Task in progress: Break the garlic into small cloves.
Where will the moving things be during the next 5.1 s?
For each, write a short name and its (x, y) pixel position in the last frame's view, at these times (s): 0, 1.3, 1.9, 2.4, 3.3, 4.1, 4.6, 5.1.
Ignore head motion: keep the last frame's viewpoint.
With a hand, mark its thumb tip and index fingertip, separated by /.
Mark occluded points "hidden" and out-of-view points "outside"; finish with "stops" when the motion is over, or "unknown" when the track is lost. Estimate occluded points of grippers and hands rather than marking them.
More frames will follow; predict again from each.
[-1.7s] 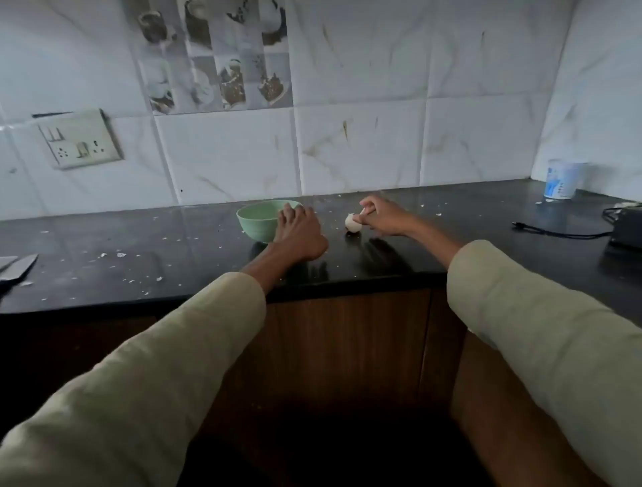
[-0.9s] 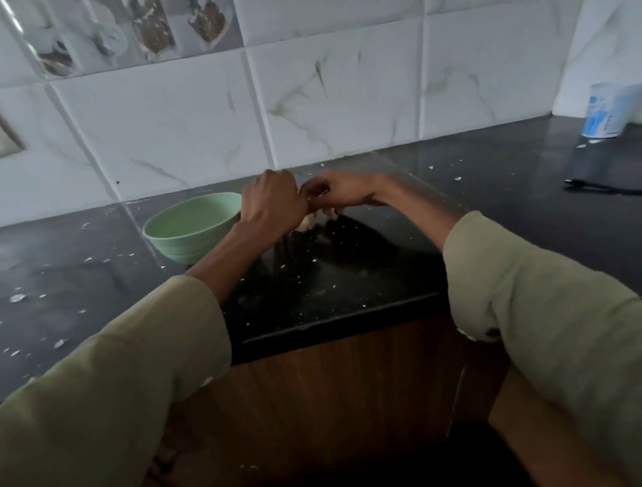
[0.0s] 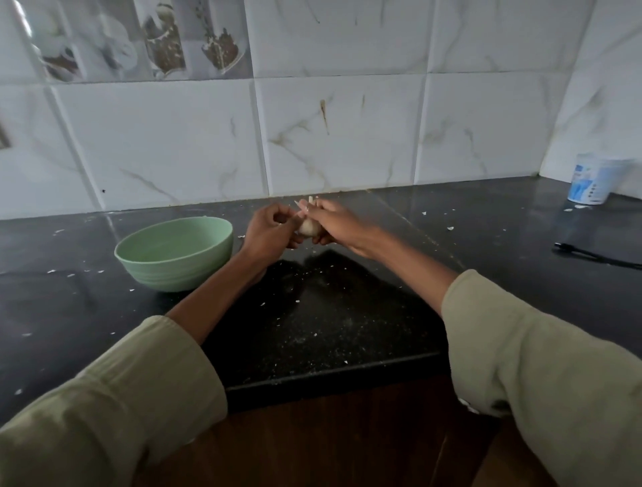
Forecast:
white garlic bulb: (309, 224) (294, 216) (290, 218) (291, 223) (293, 213) (295, 211) (282, 207) (285, 214)
left hand: (302, 213)/(297, 220) (285, 206)/(299, 225) (285, 196)/(299, 227) (278, 203)/(297, 241) (279, 198)/(298, 229) (284, 197)/(309, 231) (267, 192)/(292, 209) (284, 202)/(286, 213)
right hand: (301, 203)/(303, 220) (295, 204)/(307, 217) (289, 197)/(300, 224) (290, 201)/(294, 226) (294, 201)/(303, 227) (300, 198)/(309, 220) (309, 204)/(314, 223) (324, 239)/(314, 231)

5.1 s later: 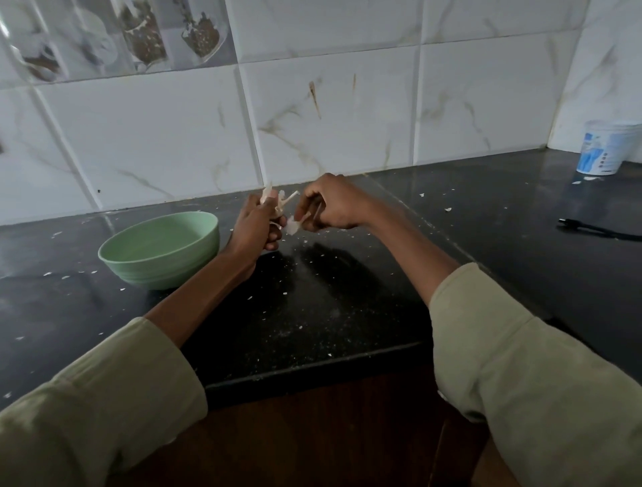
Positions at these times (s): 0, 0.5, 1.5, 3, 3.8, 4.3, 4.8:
white garlic bulb: (273, 205) (273, 202) (288, 213) (272, 208) (264, 197) (284, 201) (274, 197)
left hand: (271, 192)/(275, 203) (273, 190)/(277, 207) (287, 192)/(288, 223) (270, 185)/(283, 221) (260, 223)/(273, 211) (269, 183)/(286, 203) (246, 184)/(287, 195)
right hand: (315, 228)/(304, 221) (286, 201)/(297, 229) (292, 217)/(304, 235) (269, 189)/(292, 219) (266, 179)/(275, 204) (283, 177)/(297, 195) (282, 153)/(273, 193)

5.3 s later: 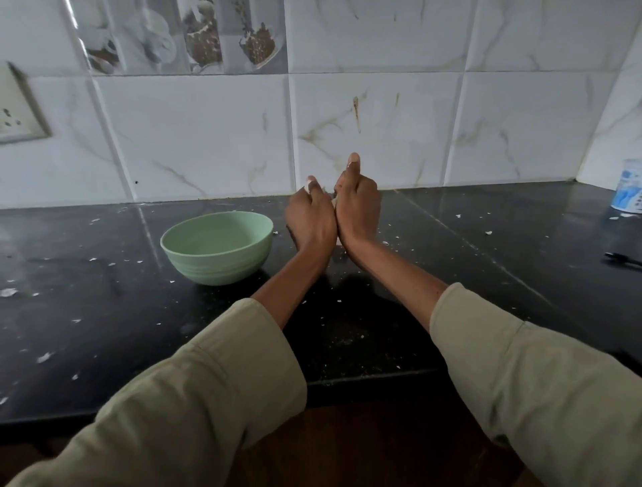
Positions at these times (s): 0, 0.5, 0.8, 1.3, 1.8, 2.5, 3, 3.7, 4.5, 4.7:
left hand: (306, 179)/(327, 205) (295, 175)/(323, 199) (291, 178)/(325, 205) (286, 177)/(315, 206) (287, 176)/(310, 206) (290, 171)/(314, 204) (287, 171)/(315, 202) (298, 167)/(307, 191) (302, 182)/(306, 186) (302, 183)/(302, 172)
right hand: (358, 156)/(337, 199) (354, 167)/(332, 201) (343, 161)/(335, 205) (344, 172)/(328, 207) (323, 197)/(324, 212) (325, 171)/(333, 213) (312, 179)/(331, 210) (319, 182)/(323, 214) (325, 189)/(328, 218) (324, 191)/(320, 217)

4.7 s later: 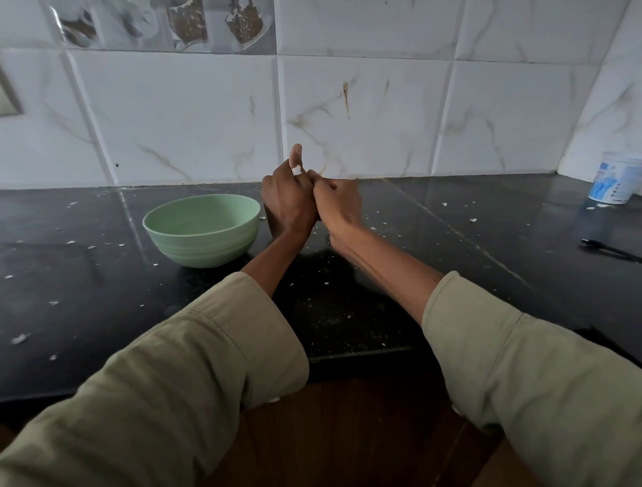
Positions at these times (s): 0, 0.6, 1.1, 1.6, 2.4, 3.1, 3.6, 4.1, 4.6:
white garlic bulb: hidden hidden hidden hidden (322, 212) (315, 210) (335, 204) (337, 197) (325, 193)
white garlic clove chunk: hidden hidden hidden hidden (350, 209) (351, 233) stops
left hand: (291, 166)/(290, 156) (282, 156)/(290, 163) (294, 147)/(306, 170) (298, 151)/(311, 176) (292, 159)/(319, 196) (280, 162)/(311, 195) (322, 176)/(326, 202) (332, 194)/(331, 195) (320, 178)/(316, 188)
right hand: (312, 175)/(308, 201) (292, 170)/(297, 197) (301, 187)/(286, 192) (301, 181)/(286, 199) (326, 177)/(324, 199) (317, 201)/(323, 201) (336, 191)/(345, 192) (335, 188)/(342, 191) (323, 176)/(326, 190)

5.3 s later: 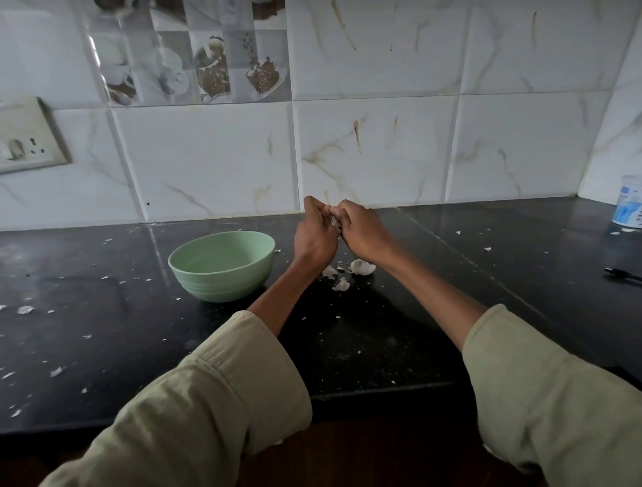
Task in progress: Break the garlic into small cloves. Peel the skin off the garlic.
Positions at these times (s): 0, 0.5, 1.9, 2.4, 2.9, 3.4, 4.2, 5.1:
white garlic bulb: (334, 219) (337, 213) (337, 209) (333, 208) (332, 216) (333, 217) (341, 216) (347, 208)
left hand: (322, 226)/(325, 216) (325, 206)/(327, 213) (327, 207)/(343, 209) (326, 209)/(343, 205) (322, 205)/(322, 215) (324, 207)/(330, 217) (330, 209)/(339, 222) (339, 214)/(347, 221)
right hand: (338, 209)/(342, 227) (341, 202)/(343, 225) (338, 202)/(331, 201) (342, 203)/(330, 209) (341, 228)/(339, 251) (351, 208)/(345, 239) (338, 200)/(347, 208) (344, 196)/(347, 202)

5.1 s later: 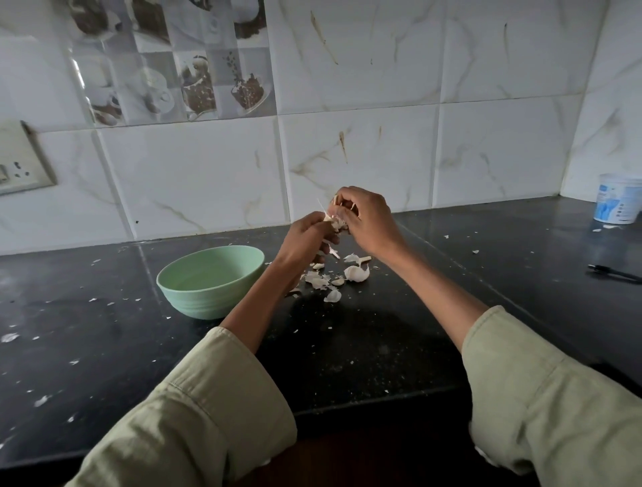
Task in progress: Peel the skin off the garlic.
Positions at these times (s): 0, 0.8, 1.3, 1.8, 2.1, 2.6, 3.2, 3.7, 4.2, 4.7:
white garlic bulb: (335, 218) (327, 212) (325, 213) (323, 215) (322, 218) (327, 213) (325, 217) (323, 219) (321, 221) (327, 224)
left hand: (328, 224)/(336, 231) (325, 212)/(336, 208) (317, 212)/(325, 227) (316, 217)/(327, 228) (317, 220)/(322, 235) (319, 210)/(341, 220) (312, 207)/(337, 223) (311, 210)/(339, 214) (311, 214)/(323, 222) (315, 207)/(324, 229)
right hand: (331, 207)/(335, 212) (338, 210)/(336, 227) (336, 207)/(324, 215) (336, 209)/(314, 212) (335, 209)/(319, 226) (336, 201)/(326, 232) (327, 206)/(323, 232) (336, 203)/(317, 219) (330, 209)/(330, 230) (334, 212)/(337, 230)

